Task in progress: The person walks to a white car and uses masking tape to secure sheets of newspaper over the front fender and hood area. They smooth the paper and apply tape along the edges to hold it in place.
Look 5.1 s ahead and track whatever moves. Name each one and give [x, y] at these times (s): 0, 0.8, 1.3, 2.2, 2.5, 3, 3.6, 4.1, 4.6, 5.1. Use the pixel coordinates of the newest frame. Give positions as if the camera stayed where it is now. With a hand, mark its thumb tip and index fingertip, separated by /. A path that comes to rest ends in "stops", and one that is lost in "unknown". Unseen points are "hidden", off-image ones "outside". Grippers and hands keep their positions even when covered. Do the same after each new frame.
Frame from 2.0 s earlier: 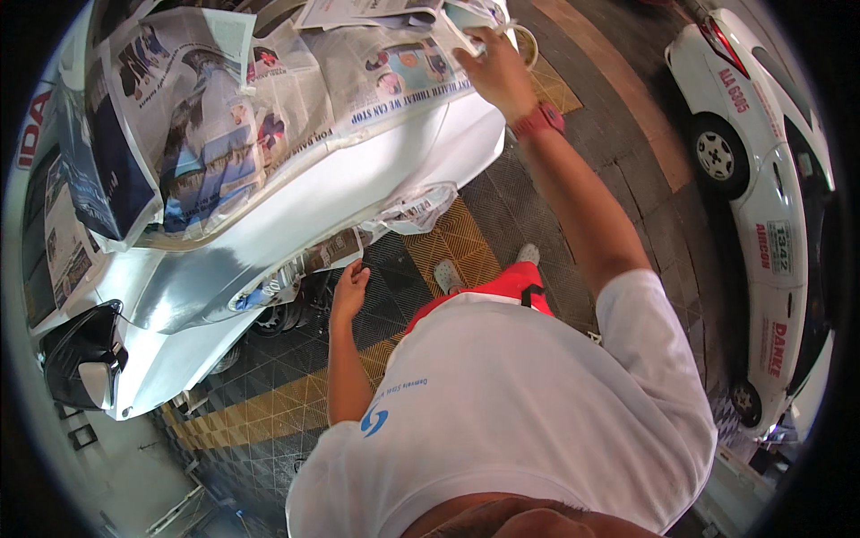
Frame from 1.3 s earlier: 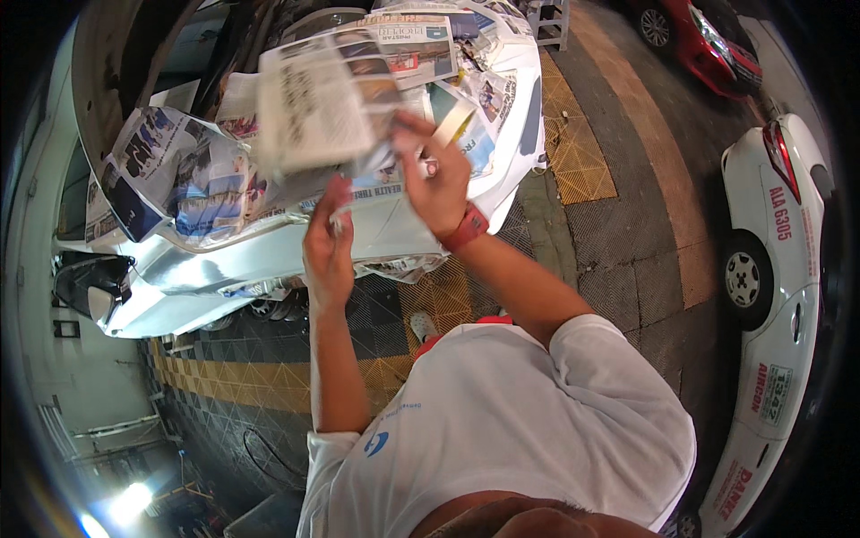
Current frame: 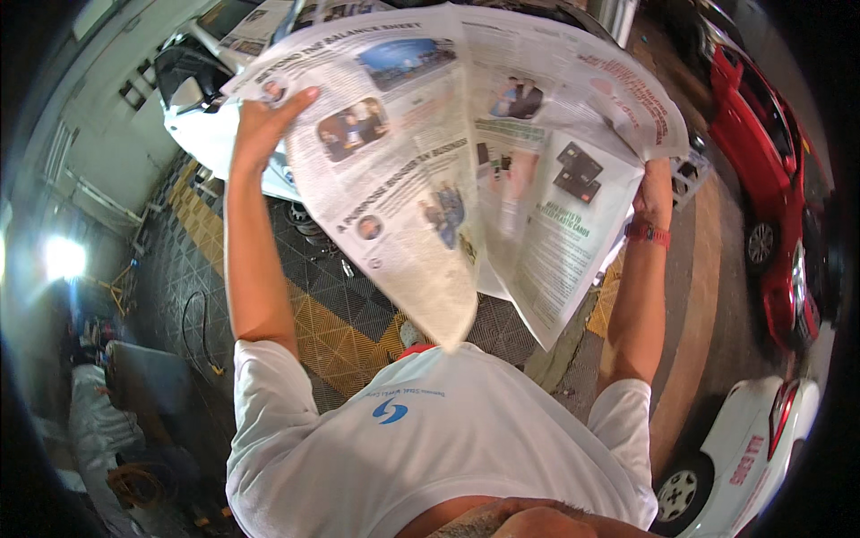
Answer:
masking tape roll: hidden [501, 120] [484, 77] [605, 108] [637, 141] hidden hidden [491, 245] [541, 326] hidden
large newspaper sheet: [464, 168] [447, 215] [487, 210] [489, 209] [476, 211] [551, 184] [513, 98] [554, 186] hidden hidden
newspaper strip with birthday ad: hidden hidden hidden hidden hidden [292, 186] [271, 326] [411, 295] [517, 344] [555, 462]
left hand: [320, 87]/[302, 75] [311, 123]/[300, 90] [422, 88]/[434, 70] [422, 89]/[389, 98] [369, 78]/[344, 97] [213, 243]/[212, 253] [249, 308]/[258, 315] [394, 303]/[400, 295] [500, 376]/[514, 353] [576, 448]/[565, 444]
right hand: [649, 133]/[634, 123] [442, 147]/[460, 131] [435, 126]/[440, 125] [542, 122]/[549, 117] [577, 151]/[583, 143] [658, 97]/[662, 103] [506, 42]/[510, 27] [480, 317]/[465, 252] [526, 376]/[519, 342] [554, 460]/[549, 441]

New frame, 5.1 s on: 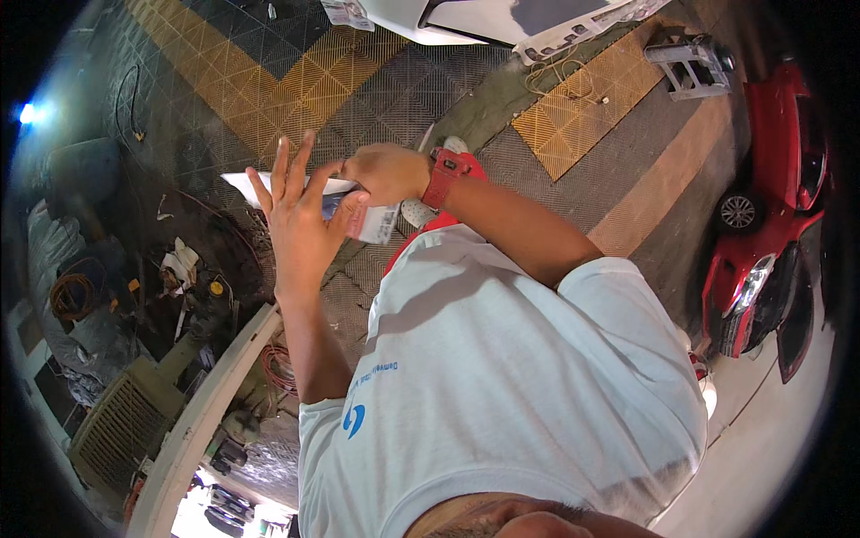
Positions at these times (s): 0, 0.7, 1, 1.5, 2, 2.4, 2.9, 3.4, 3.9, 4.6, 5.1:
masking tape roll: hidden hidden hidden hidden hidden hidden [466, 74] [437, 83] [432, 92] hidden hidden
newspaper strip with birthday ad: [336, 204] [516, 156] [498, 145] [435, 112] [409, 101] [406, 97] [414, 94] [424, 97] [414, 84] [411, 92] [387, 78]
left hand: [355, 187]/[336, 170] [470, 263]/[463, 253] [474, 271]/[468, 274] [418, 99]/[417, 89] [376, 99]/[374, 93] [357, 82]/[350, 75] [387, 66]/[389, 65] [430, 74]/[429, 72] [410, 74]/[409, 71] [413, 74]/[412, 74] [378, 51]/[373, 56]
right hand: [347, 208]/[356, 183] [513, 148]/[518, 146] [476, 121]/[480, 120] [430, 104]/[432, 102] [455, 83]/[463, 83] [465, 87]/[472, 88] [463, 77]/[466, 61] [437, 82]/[438, 73] [429, 82]/[435, 85] [421, 76]/[420, 75] [442, 87]/[439, 72]

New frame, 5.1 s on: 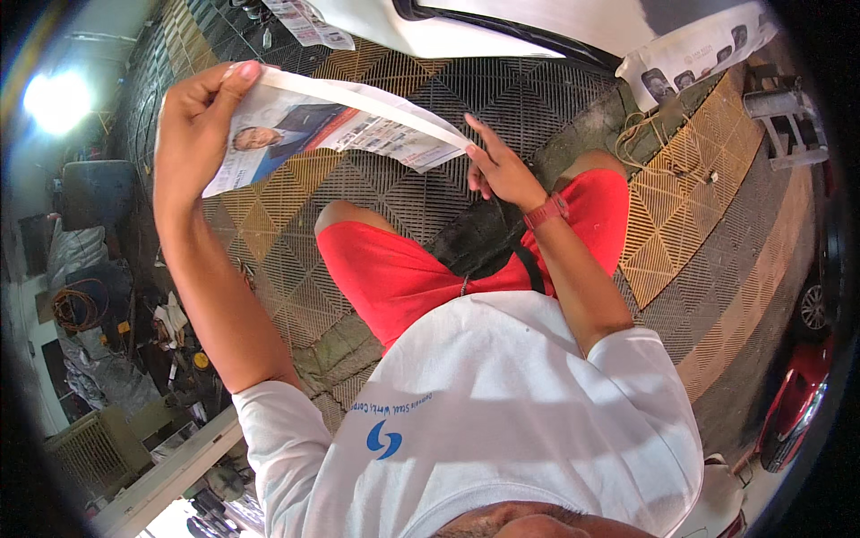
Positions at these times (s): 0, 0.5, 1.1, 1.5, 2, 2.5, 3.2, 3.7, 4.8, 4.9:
masking tape roll: hidden hidden hidden [425, 133] [464, 95] [457, 87] [454, 124] [547, 163] [624, 131] [620, 134]
newspaper strip with birthday ad: [329, 132] [315, 145] [341, 179] [394, 224] [351, 216] [354, 210] [366, 252] [354, 243] [452, 102] [449, 104]
left hand: [251, 67]/[265, 84] [191, 63]/[209, 75] [180, 138]/[190, 134] [387, 184]/[374, 159] [350, 177]/[346, 175] [348, 183]/[341, 180] [420, 169]/[411, 160] [437, 180]/[439, 178] [354, 47]/[356, 52] [352, 42]/[354, 46]
right hand: [470, 150]/[465, 120] [440, 126]/[431, 129] [437, 124]/[448, 130] [402, 168]/[413, 154] [442, 125]/[418, 94] [426, 118]/[436, 107] [441, 152]/[445, 141] [541, 134]/[539, 139] [597, 126]/[608, 129] [595, 130]/[606, 131]

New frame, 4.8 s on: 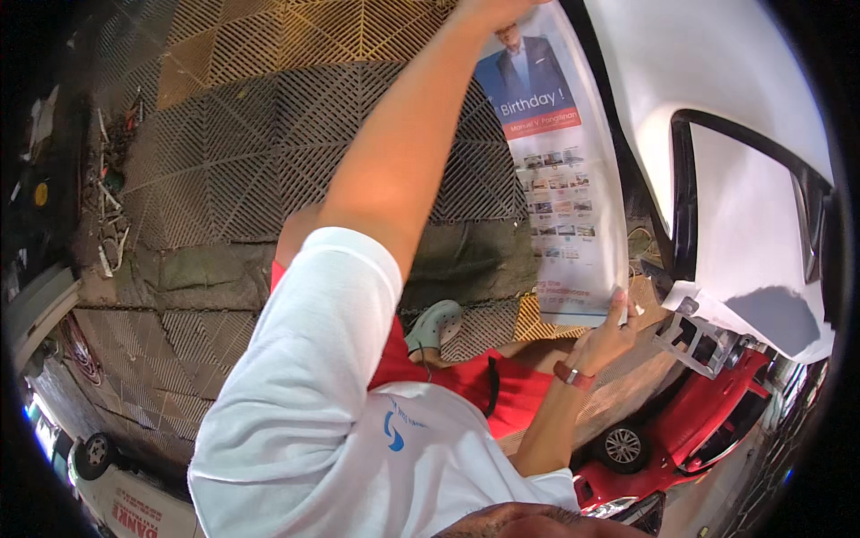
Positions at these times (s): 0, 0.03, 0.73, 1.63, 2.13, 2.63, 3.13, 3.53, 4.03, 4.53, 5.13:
masking tape roll: [633, 312] [630, 312] [613, 307] [599, 328] [601, 321] [611, 302] [603, 312] [625, 304] [626, 300] [632, 298] [637, 299]
newspaper strip with birthday ad: [554, 155] [550, 153] [566, 140] [559, 138] [558, 146] [571, 142] [570, 144] [570, 143] [575, 142] [579, 142] [583, 149]
left hand: outside/[528, 0] outside outside outside outside outside outside outside outside [586, 4]/outside [599, 27]/outside
right hand: [622, 290]/[622, 293] [618, 291]/[620, 294] [597, 305]/[596, 309] [560, 325]/[563, 329] [572, 324]/[574, 327] [592, 303]/[591, 306] [577, 314]/[578, 317] [604, 305]/[602, 309] [606, 301]/[604, 303] [614, 296]/[611, 298] [618, 296]/[615, 299]

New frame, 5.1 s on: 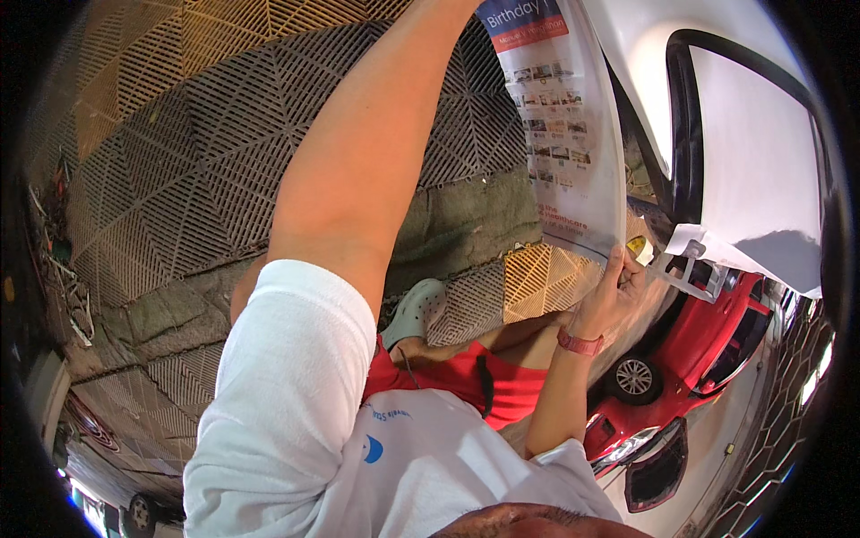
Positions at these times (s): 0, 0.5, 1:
masking tape roll: [640, 250] [642, 244] [644, 225]
newspaper strip with birthday ad: [555, 87] [561, 95] [572, 105]
left hand: outside outside [571, 7]/outside
right hand: [619, 250]/[615, 252] [621, 242]/[620, 245] [627, 222]/[626, 226]

